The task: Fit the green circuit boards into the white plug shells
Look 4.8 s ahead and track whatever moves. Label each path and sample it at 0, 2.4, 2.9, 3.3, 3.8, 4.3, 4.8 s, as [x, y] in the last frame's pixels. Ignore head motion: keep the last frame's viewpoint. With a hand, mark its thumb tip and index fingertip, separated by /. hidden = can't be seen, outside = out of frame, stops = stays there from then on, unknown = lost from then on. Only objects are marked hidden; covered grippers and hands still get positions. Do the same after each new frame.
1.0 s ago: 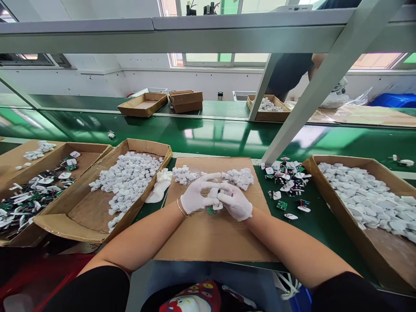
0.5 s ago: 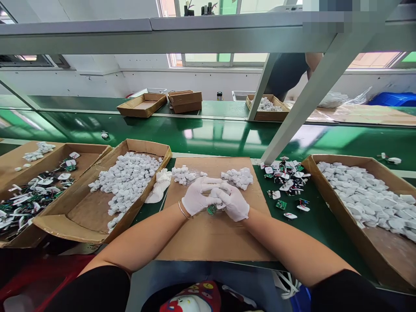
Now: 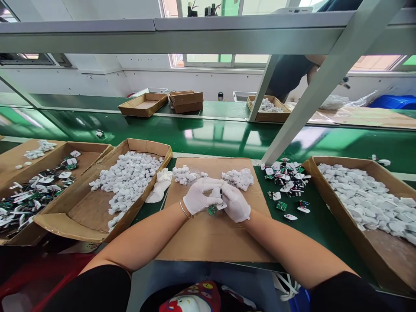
green circuit board with white plug: [219, 195] [177, 143] stops
left hand: [223, 201]/[224, 189] [202, 162]/[200, 157] [204, 166]/[204, 162] [205, 175]/[207, 174] [215, 183]/[217, 180] [211, 180]/[214, 176] [212, 182]/[215, 179]

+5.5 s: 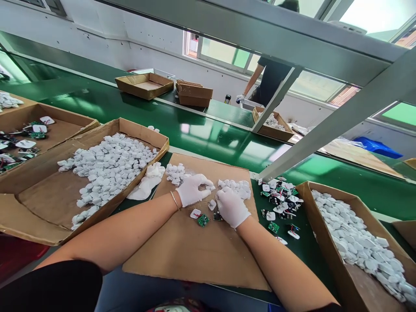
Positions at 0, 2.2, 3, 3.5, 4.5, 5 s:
green circuit board with white plug: [201, 218] [211, 190] [211, 185] [213, 194] stops
left hand: [208, 190]/[213, 187] [213, 188]/[216, 186] [214, 193]/[217, 181] [212, 199]/[217, 192] stops
right hand: [219, 197]/[217, 198] [226, 189]/[223, 185] [213, 203]/[213, 206] [220, 193]/[221, 184] [233, 185]/[223, 184] [235, 182]/[226, 184]

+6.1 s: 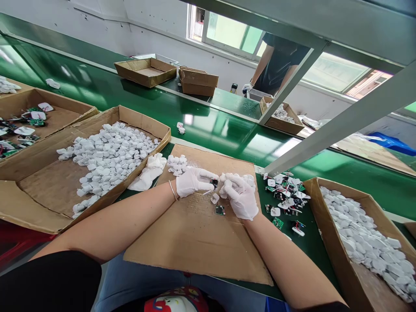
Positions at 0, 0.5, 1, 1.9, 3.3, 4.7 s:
green circuit board with white plug: [214, 183] [214, 181] [215, 183] [215, 190] [216, 199] [218, 203]
left hand: [213, 188]/[219, 180] [215, 185]/[219, 177] [214, 189]/[220, 178] [217, 200]/[222, 186] [220, 203]/[223, 197] [223, 203]/[216, 201]
right hand: [225, 187]/[225, 176] [228, 182]/[229, 178] [225, 186]/[226, 182] [222, 188]/[222, 185] [217, 199]/[211, 193] [215, 204]/[212, 193]

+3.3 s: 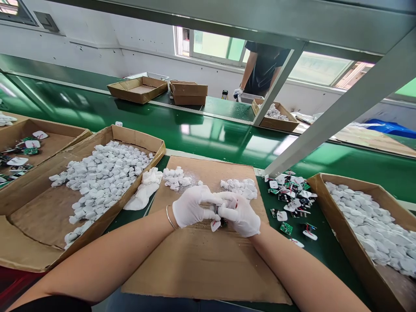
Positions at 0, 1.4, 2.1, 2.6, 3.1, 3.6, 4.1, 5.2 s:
left hand: [221, 215]/[223, 208] [224, 214]/[216, 213] [225, 214]/[220, 210] [226, 215]/[219, 209] [226, 221]/[224, 208] [226, 217]/[227, 204] [225, 219]/[226, 200] [224, 215]/[225, 193]
right hand: [217, 211]/[210, 205] [215, 218]/[211, 204] [216, 213]/[212, 200] [217, 214]/[210, 196] [217, 215]/[210, 200] [219, 215]/[211, 195] [223, 206]/[215, 206] [220, 205]/[217, 198]

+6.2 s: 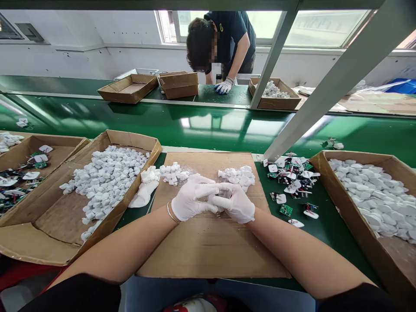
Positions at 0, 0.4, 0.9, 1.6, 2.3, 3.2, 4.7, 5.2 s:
green circuit board with white plug: hidden hidden hidden hidden hidden hidden [207, 168] [221, 144]
left hand: [223, 213]/[221, 198] [219, 207]/[223, 189] [211, 194]/[222, 177] [211, 194]/[211, 173] [210, 196]/[215, 176] [213, 197]/[219, 188] [200, 156]/[199, 151] [213, 142]/[208, 138]
right hand: [210, 199]/[211, 201] [214, 197]/[211, 201] [213, 194]/[213, 191] [217, 188]/[214, 194] [215, 191]/[212, 191] [213, 194]/[211, 195] [225, 191]/[218, 185] [220, 190]/[214, 186]

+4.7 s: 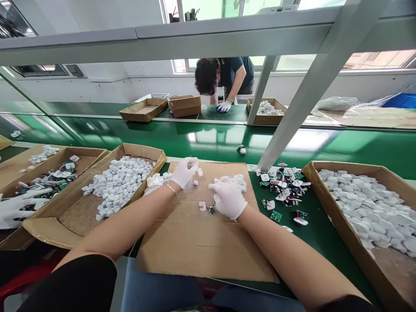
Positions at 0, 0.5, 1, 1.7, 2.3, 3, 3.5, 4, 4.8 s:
green circuit board with white plug: [196, 170] [210, 153] [161, 145] stops
green circuit board with white plug: [211, 209] [211, 209] [211, 209] [211, 209] [210, 193] [223, 194] stops
left hand: [198, 165]/[198, 161] [211, 154]/[206, 150] [202, 182]/[206, 179] [214, 196]/[216, 189] [217, 200]/[211, 191] [233, 203]/[229, 194] [227, 201]/[228, 190] stops
right hand: [219, 196]/[213, 191] [214, 195]/[209, 192] [213, 190]/[210, 187] [218, 183]/[217, 177] [226, 187]/[230, 182] [234, 191]/[237, 186] [234, 193]/[234, 185] [232, 192]/[230, 187] [233, 194]/[231, 187]

